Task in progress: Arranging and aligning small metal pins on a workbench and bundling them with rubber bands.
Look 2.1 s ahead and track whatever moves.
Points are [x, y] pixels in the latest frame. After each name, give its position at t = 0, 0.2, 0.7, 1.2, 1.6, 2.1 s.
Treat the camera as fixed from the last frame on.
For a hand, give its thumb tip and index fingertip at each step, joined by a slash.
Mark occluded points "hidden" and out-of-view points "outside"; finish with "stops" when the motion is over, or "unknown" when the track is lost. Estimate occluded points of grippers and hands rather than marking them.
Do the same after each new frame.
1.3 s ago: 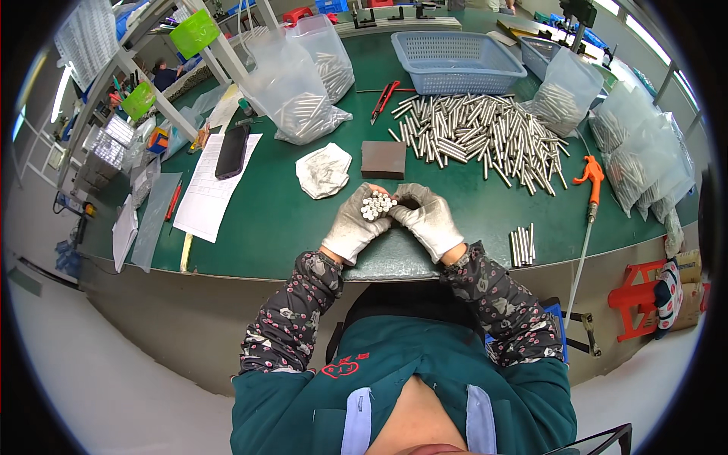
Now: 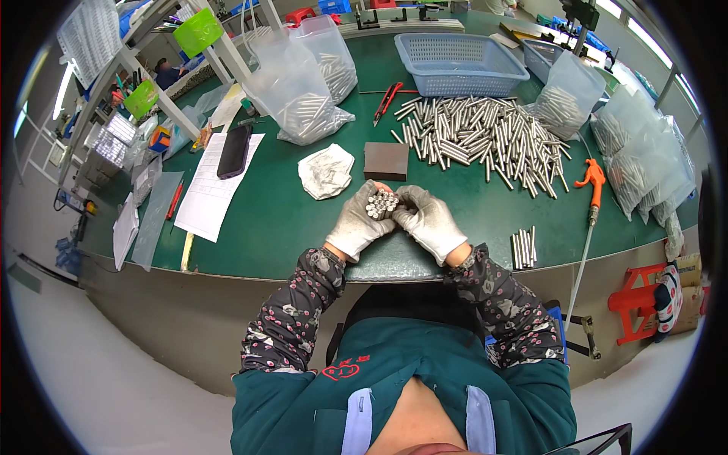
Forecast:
right hand: [394, 213]/[394, 199] [407, 206]/[404, 194] [395, 200]/[392, 193] [400, 195]/[393, 188] [397, 205]/[390, 190] [467, 54]/[467, 49]

